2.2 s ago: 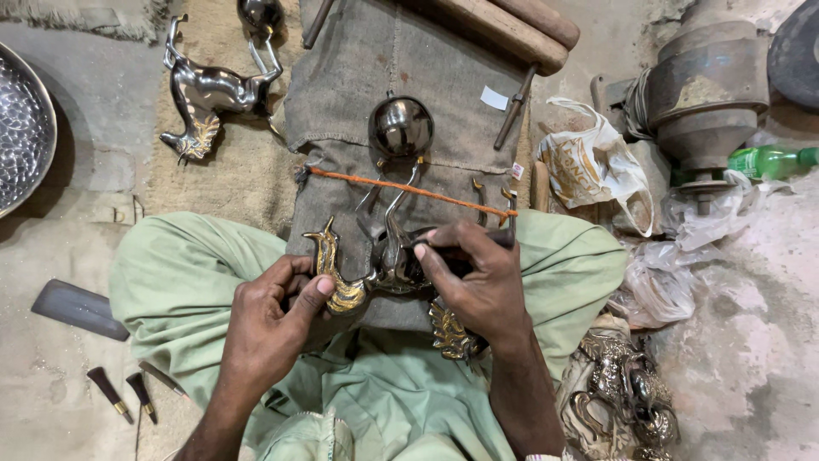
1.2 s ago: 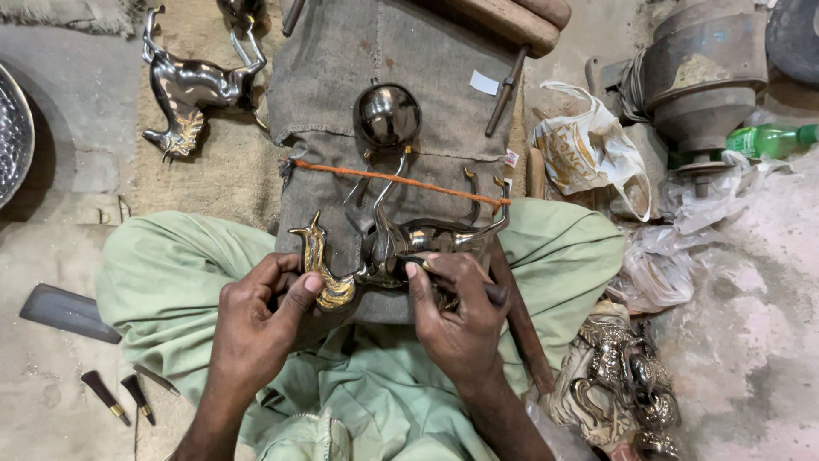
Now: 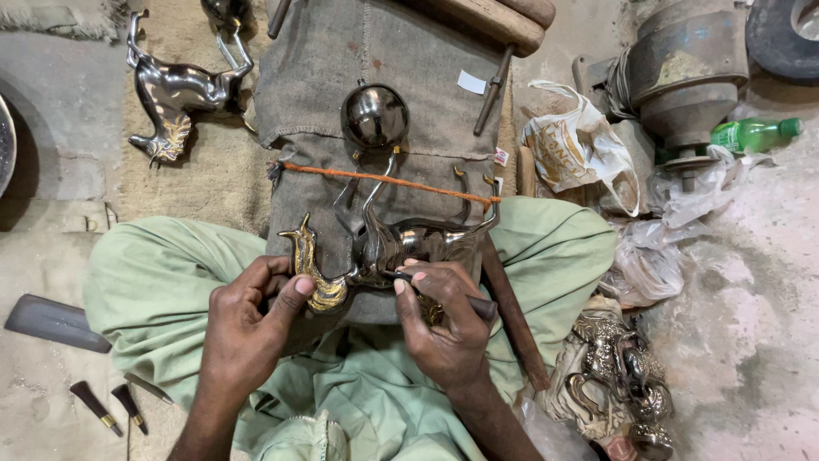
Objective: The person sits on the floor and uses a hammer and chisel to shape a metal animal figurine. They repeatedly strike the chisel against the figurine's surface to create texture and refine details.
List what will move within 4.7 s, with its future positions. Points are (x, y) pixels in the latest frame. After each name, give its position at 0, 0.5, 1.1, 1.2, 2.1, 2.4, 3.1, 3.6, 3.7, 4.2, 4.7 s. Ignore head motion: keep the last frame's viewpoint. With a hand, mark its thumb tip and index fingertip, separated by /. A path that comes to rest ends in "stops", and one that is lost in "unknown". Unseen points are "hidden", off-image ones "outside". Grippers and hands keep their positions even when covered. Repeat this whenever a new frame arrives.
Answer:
metal horse figurine with gold mane and tail: (390, 251) (392, 250) (392, 250) (391, 247) (387, 224) (409, 264) stops
small dark-handled chisel: (445, 295) (442, 300) (432, 312) (435, 300) (519, 212) (485, 291) (287, 205) (298, 229) hidden hidden hidden
wooden mallet stick: (514, 316) (514, 316) (514, 316) (514, 316) (514, 316) (514, 316) (496, 292) (489, 185) (448, 198) (478, 138) (489, 129)
left hand: (308, 280)/(305, 270) (309, 279)/(308, 270) (310, 279)/(309, 268) (309, 274)/(307, 266) (269, 197)/(257, 181) (419, 330)/(444, 284) (331, 228)/(303, 190) (339, 240)/(291, 220) (340, 239)/(309, 230) (344, 232)/(290, 217) (346, 229)/(308, 208)
right hand: (398, 286)/(412, 281) (396, 290)/(410, 288) (385, 296)/(396, 291) (402, 295)/(419, 286) (493, 202)/(520, 196) (475, 281)/(487, 239) (485, 304)/(490, 286) (557, 194)/(563, 148) (535, 152)/(530, 120) (449, 104)/(454, 74) (485, 96)/(475, 61)

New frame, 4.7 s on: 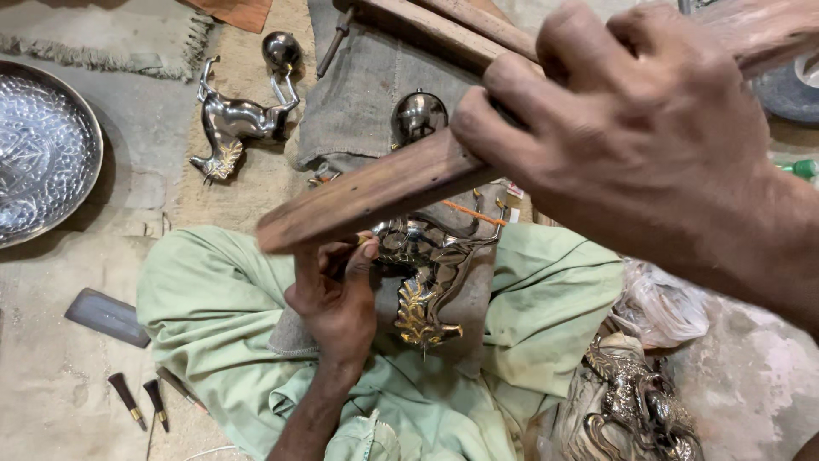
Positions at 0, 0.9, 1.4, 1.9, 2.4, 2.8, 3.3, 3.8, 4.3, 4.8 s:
small dark-handled chisel: hidden (426, 234) (449, 269) (457, 242) (447, 247) (436, 237) (414, 235) (431, 218) (440, 232) (412, 216)
wooden mallet stick: (493, 143) (543, 251) (505, 307) (513, 292) (515, 284) (538, 263) (526, 272) (518, 275) (517, 277) (515, 233)
left hand: (369, 243)/(337, 222) (371, 252)/(424, 218) (382, 250)/(457, 253) (395, 245)/(448, 231) (376, 245)/(449, 236) (360, 246)/(435, 223) (361, 250)/(425, 227) (388, 229)/(437, 207) (366, 233)/(442, 217) (370, 241)/(414, 201)
right hand: (494, 121)/(485, 92) (569, 250)/(580, 228) (504, 320)/(525, 301) (494, 318)/(527, 294) (511, 311)/(538, 292) (524, 294)/(558, 260) (543, 296)/(564, 269) (497, 326)/(525, 290) (496, 316)/(523, 290) (533, 273)/(548, 237)

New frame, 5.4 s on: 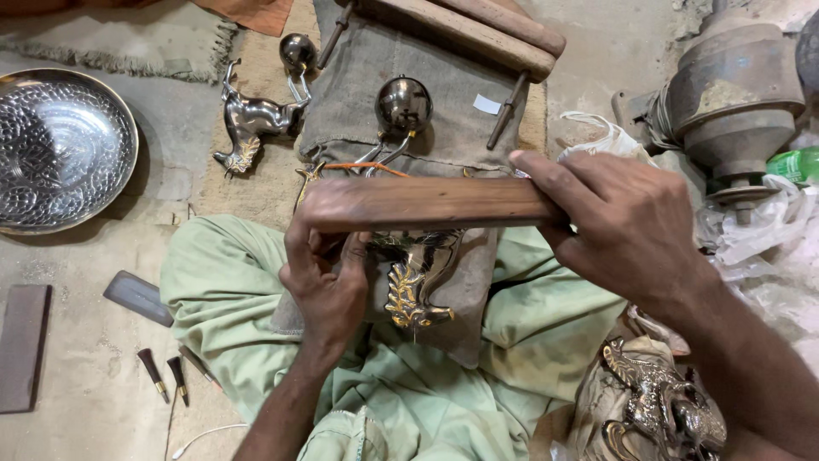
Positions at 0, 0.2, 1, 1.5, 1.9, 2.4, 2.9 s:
small dark-handled chisel: hidden hidden (375, 202) (398, 206) (422, 231) (420, 199) (422, 205)
wooden mallet stick: (467, 204) (424, 191) (514, 179) (525, 201) (498, 273) (514, 265) (512, 227)
left hand: (361, 233)/(321, 205) (360, 232)/(325, 215) (366, 225)/(367, 178) (353, 238)/(401, 184) (367, 240)/(432, 214) (386, 217)/(433, 185) (386, 223)/(438, 188)
right hand: (538, 202)/(518, 158) (508, 184)/(494, 130) (571, 206)/(568, 161) (533, 248)/(558, 200) (489, 308)/(521, 273) (493, 312)/(520, 281) (535, 274)/(542, 226)

